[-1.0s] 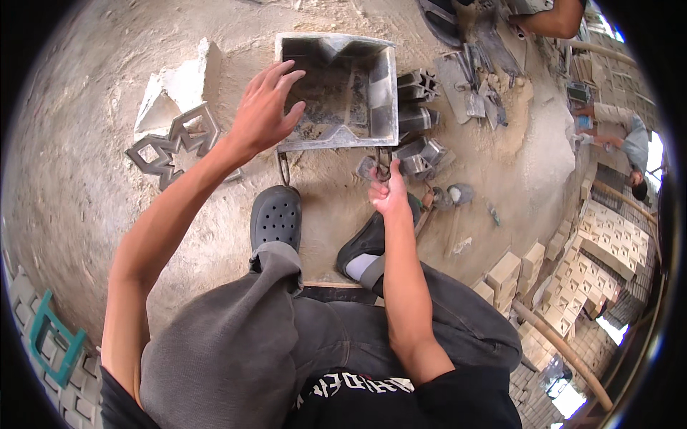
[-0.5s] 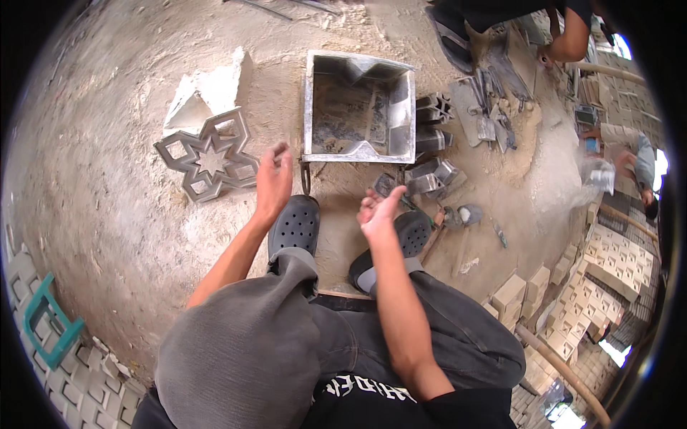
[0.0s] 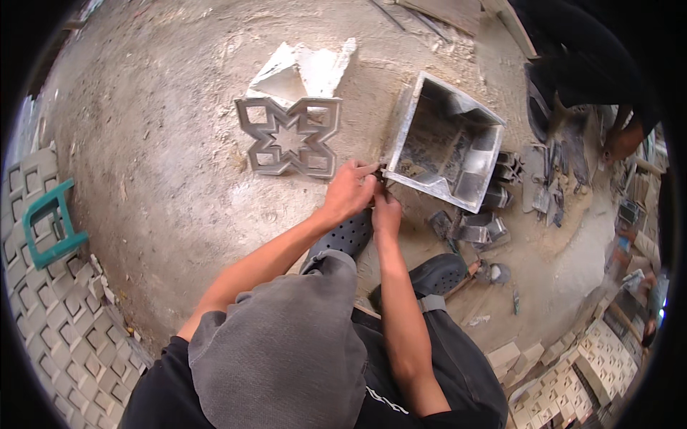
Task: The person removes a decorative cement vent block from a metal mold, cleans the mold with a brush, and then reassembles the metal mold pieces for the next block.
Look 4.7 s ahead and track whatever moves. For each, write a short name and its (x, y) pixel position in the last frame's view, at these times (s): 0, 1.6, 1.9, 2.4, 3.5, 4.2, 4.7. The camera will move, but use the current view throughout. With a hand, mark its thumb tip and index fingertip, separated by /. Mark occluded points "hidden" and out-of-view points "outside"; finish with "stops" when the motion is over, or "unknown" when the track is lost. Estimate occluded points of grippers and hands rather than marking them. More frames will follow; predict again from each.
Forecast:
star-patterned metal mold plate: (289, 137) (283, 140) (291, 148) (432, 147) (457, 137) (451, 141) (437, 148)
left hand: (368, 177)/(374, 167) (242, 120)/(252, 138) (243, 129)/(254, 154) (376, 90)/(375, 133) (432, 124)/(410, 104) (419, 144)/(437, 111) (407, 148)/(419, 118)
right hand: (376, 182)/(369, 190) (377, 199)/(384, 213) (387, 178)/(387, 186) (383, 185)/(404, 160) (428, 158)/(444, 152) (425, 152)/(437, 145) (432, 155)/(431, 146)

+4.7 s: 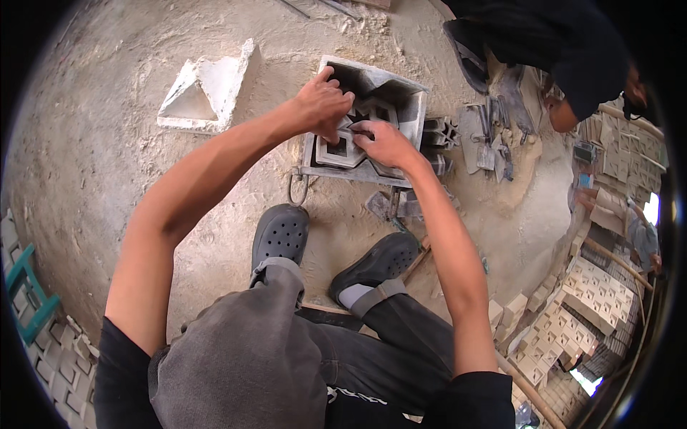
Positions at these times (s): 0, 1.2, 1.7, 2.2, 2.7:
left hand: (328, 137)/(336, 104) (336, 119)/(338, 109) (326, 137)/(349, 105) (326, 133)/(344, 110) (322, 137)/(341, 115)
right hand: (355, 139)/(353, 131) (373, 131)/(370, 117) (383, 143)/(368, 104) stops

